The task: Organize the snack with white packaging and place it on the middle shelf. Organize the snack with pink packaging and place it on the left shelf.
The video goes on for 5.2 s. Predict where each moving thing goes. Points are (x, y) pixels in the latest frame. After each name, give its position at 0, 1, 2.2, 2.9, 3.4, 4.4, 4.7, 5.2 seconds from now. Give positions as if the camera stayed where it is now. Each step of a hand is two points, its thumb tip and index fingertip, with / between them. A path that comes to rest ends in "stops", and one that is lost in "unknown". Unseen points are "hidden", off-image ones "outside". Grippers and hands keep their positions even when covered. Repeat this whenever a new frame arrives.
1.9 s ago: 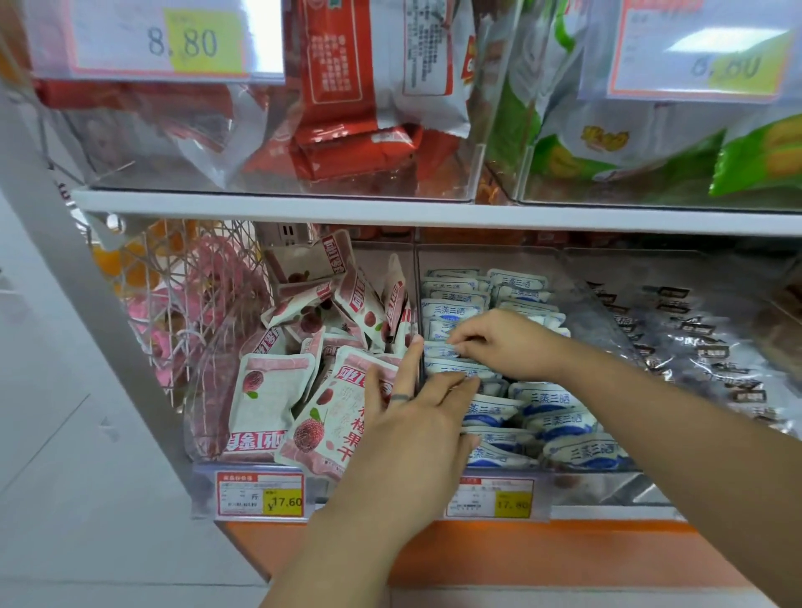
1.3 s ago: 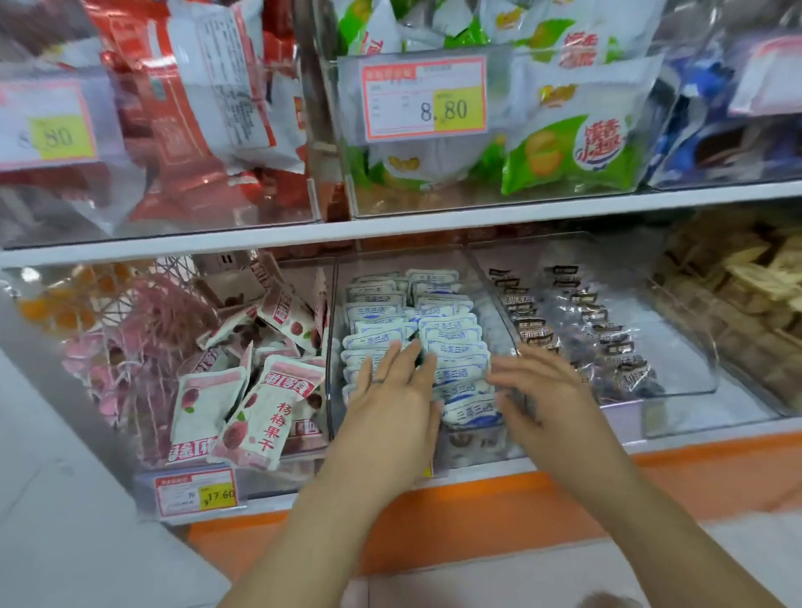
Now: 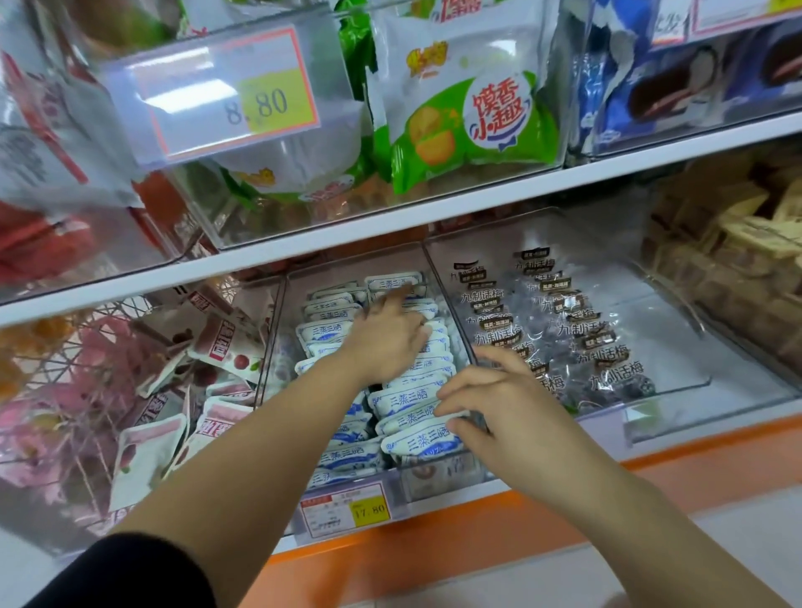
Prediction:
pink and white dried bayberry packet: (213, 426) (213, 426) (213, 426) (213, 426) (213, 426) (49, 486) outside (1, 535)
pink and white dried bayberry packet: (144, 461) (144, 461) (144, 461) (144, 461) (144, 461) (144, 461) (149, 474) (89, 434)
left hand: (426, 325)/(418, 333) (429, 329)/(413, 297) (374, 438)/(391, 393) (355, 441)/(356, 457) (191, 534)/(230, 502) outside outside outside
right hand: (438, 413)/(419, 399) (437, 413)/(421, 401) (456, 452)/(447, 451) (416, 448)/(376, 411) (293, 519)/(286, 505) (107, 417)/(89, 410) (118, 473)/(140, 408) (76, 416)/(75, 426)

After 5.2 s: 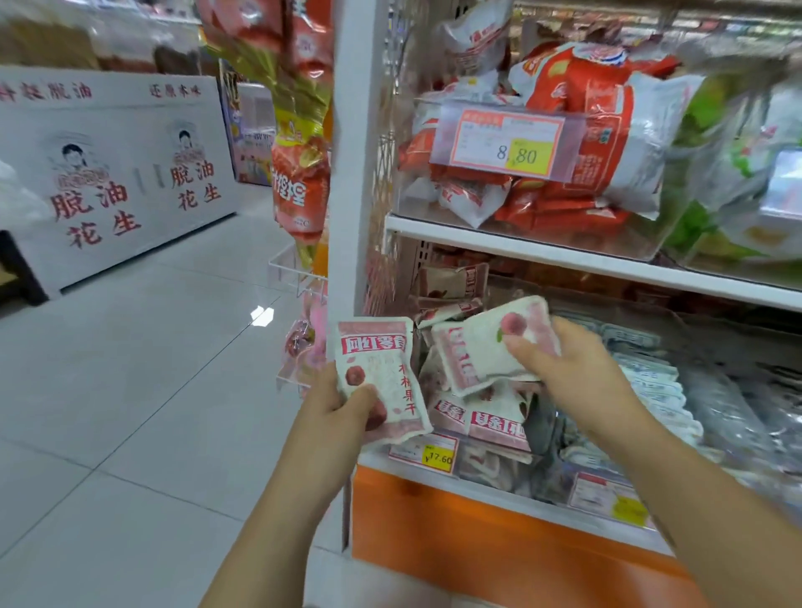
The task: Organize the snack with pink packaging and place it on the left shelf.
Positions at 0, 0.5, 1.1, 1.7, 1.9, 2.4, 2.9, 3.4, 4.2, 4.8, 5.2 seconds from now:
pink and white dried bayberry packet: (380, 379) (413, 408) (350, 370) (380, 393) (386, 384) (326, 353) (345, 340) (355, 330) (316, 321) (312, 320) (330, 319)
pink and white dried bayberry packet: (495, 345) (455, 404) (370, 372) (403, 401) (386, 391) (341, 365) (356, 355) (370, 341) (338, 329) (334, 326) (349, 324)
pink and white dried bayberry packet: (482, 411) (482, 411) (480, 399) (474, 393) (441, 410) (382, 369) (388, 370) (398, 364) (358, 355) (354, 357) (369, 355)
pink and white dried bayberry packet: hidden hidden hidden hidden hidden (470, 396) (476, 383) (508, 294) (500, 318) hidden hidden
pink and white dried bayberry packet: hidden hidden hidden hidden hidden hidden hidden (466, 396) (451, 409) (437, 336) (488, 327)
left hand: (369, 389)/(380, 359) (434, 378)/(464, 383) (372, 376)/(360, 345) (407, 388)/(403, 370) (415, 368)/(435, 372) (385, 367)/(360, 344) (398, 375)/(369, 337) (411, 370)/(378, 329) (377, 374)/(328, 302) (371, 373)/(328, 307) (387, 371)/(345, 303)
right hand: (504, 330)/(501, 336) (466, 442)/(450, 412) (489, 404)/(472, 337) (491, 381)/(501, 354) (456, 401)/(466, 377) (466, 371)/(468, 344) (475, 385)/(464, 332) (513, 304)/(521, 288) (424, 385)/(408, 364) (473, 330)/(468, 329) (508, 313)/(493, 294)

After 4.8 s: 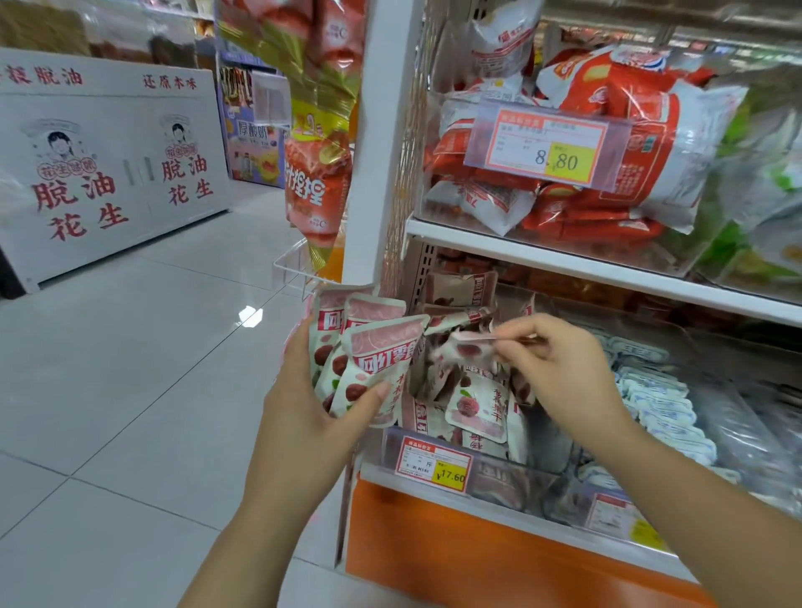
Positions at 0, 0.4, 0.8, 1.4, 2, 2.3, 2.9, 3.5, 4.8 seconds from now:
pink and white dried bayberry packet: (330, 328) (349, 327) (349, 323) (338, 323) (346, 319) (356, 323) (353, 325) (347, 325) (355, 323)
pink and white dried bayberry packet: (355, 336) (370, 334) (370, 330) (358, 330) (365, 328) (376, 330) (372, 331) (366, 332) (373, 328)
pink and white dried bayberry packet: (376, 370) (391, 368) (388, 365) (380, 365) (385, 364) (396, 368) (390, 366) (385, 366) (393, 361)
pink and white dried bayberry packet: (474, 351) (509, 339) (488, 337) (482, 342) stops
pink and white dried bayberry packet: (424, 417) (424, 417) (424, 417) (424, 399) (494, 337) (514, 316) (505, 311) hidden hidden
pink and white dried bayberry packet: (479, 404) (479, 404) (479, 404) (479, 404) (479, 404) (479, 404) (474, 418) (502, 305) (493, 307)
pink and white dried bayberry packet: hidden hidden hidden hidden hidden hidden (420, 421) (420, 421) (428, 393)
left hand: (396, 388)/(346, 314) (412, 386)/(364, 311) (412, 387)/(354, 305) (395, 385)/(347, 303) (404, 382)/(356, 305) (416, 384)/(368, 308) (412, 380)/(376, 311) (404, 382)/(371, 318) (410, 378)/(384, 317)
right hand: (492, 342)/(489, 341) (520, 324)/(505, 303) (486, 329)/(476, 307) (422, 420)/(412, 383) (501, 336)/(505, 328) (514, 327)/(510, 313) (456, 429)/(431, 407) (518, 303)/(516, 296) (425, 406)/(433, 388)

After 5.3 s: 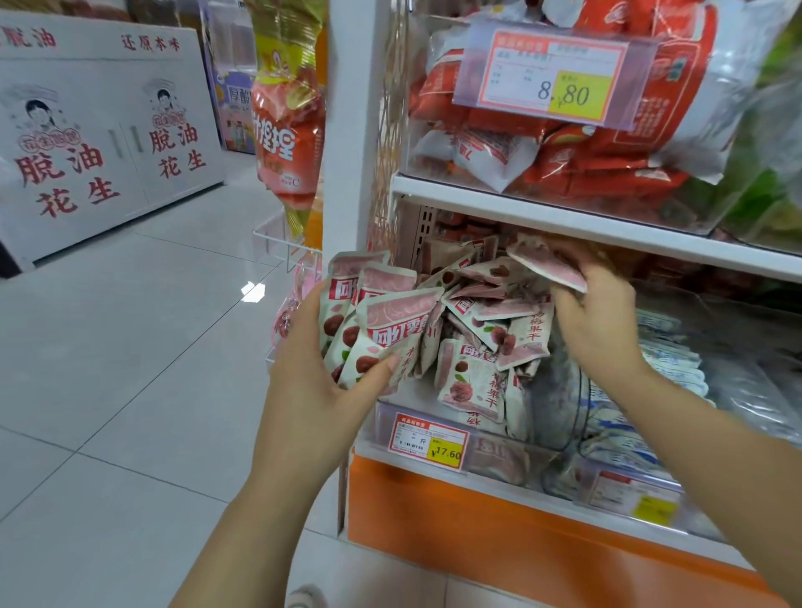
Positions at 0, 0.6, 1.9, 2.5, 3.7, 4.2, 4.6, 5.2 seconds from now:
pink and white dried bayberry packet: (388, 338) (396, 338) (472, 340) (425, 398) (547, 408) stops
pink and white dried bayberry packet: (548, 261) (516, 275) hidden (521, 275) stops
pink and white dried bayberry packet: (470, 380) (470, 380) hidden hidden (518, 417) (527, 388) (583, 393) (639, 380)
left hand: (406, 356)/(369, 288) (411, 357)/(378, 286) (369, 325)/(358, 293) (378, 362)/(387, 344) (511, 379)/(478, 386) (522, 364)/(516, 377) (591, 358)/(597, 371) (529, 338)/(539, 341)
right hand: (556, 282)/(549, 242) (521, 298)/(504, 254) (464, 335)/(478, 283) (424, 377)/(409, 375) (583, 384)/(573, 370) (615, 363)/(610, 358) (653, 336)/(596, 326) (638, 359)/(651, 339)

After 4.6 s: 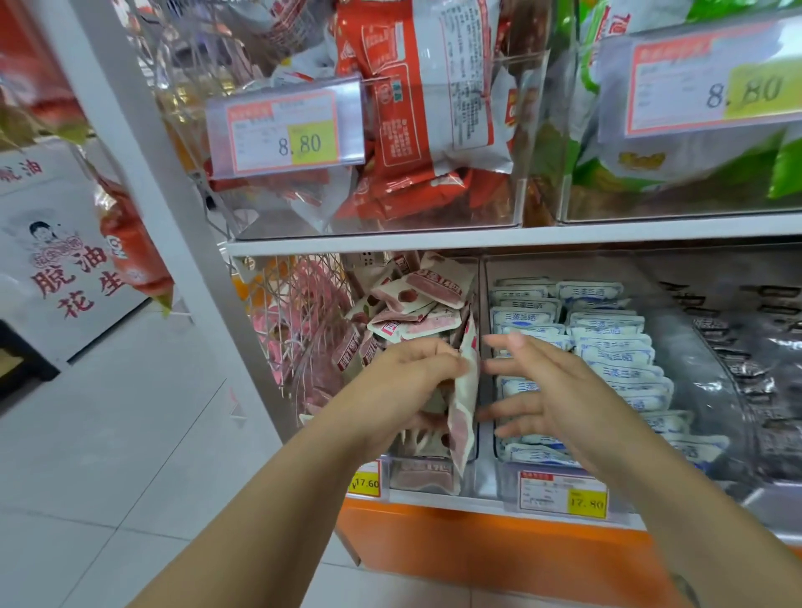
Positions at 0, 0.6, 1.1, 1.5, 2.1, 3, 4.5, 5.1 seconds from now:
pink and white dried bayberry packet: (464, 401) (533, 371) (538, 371) (530, 362) (534, 391) (524, 373) (553, 355) (533, 411)
pink and white dried bayberry packet: hidden (417, 420) (429, 419) (432, 361) (498, 374) (505, 343) (561, 320) (512, 372)
pink and white dried bayberry packet: hidden hidden hidden hidden hidden (445, 421) (430, 391) (475, 355)
left hand: (468, 364)/(467, 378) (428, 351)/(438, 351) (423, 379)/(403, 381) (389, 309)/(417, 321) (502, 324)/(511, 333) (493, 387)/(481, 276) (426, 389)/(412, 379) (459, 347)/(466, 353)
right hand: (505, 333)/(476, 327) (526, 351)/(531, 329) (536, 341)/(540, 328) (539, 342)/(509, 325) (539, 372)/(502, 347) (535, 370)/(522, 317) (547, 350)/(552, 321) (533, 417)/(519, 371)

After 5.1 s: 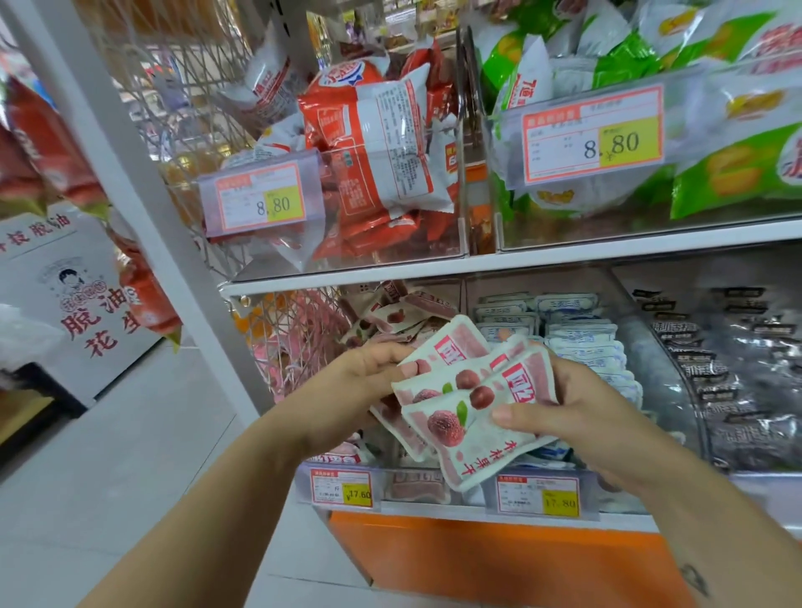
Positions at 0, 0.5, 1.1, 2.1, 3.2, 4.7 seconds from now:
pink and white dried bayberry packet: (482, 416) (545, 355) (529, 361) (527, 364) (527, 360) hidden
pink and white dried bayberry packet: (457, 382) (541, 323) (520, 330) (519, 331) (518, 327) hidden
pink and white dried bayberry packet: (422, 448) (422, 448) (422, 448) (419, 444) (412, 425) (248, 435)
left hand: (426, 363)/(435, 369) (412, 390)/(415, 400) (420, 420)/(427, 407) (443, 436)/(430, 421) (436, 400)/(418, 405) (238, 415)/(257, 408)
right hand: (488, 422)/(478, 382) (542, 354)/(550, 339) (524, 364)/(528, 347) (523, 366)/(529, 349) (525, 363)/(531, 344) (309, 414)/(322, 372)

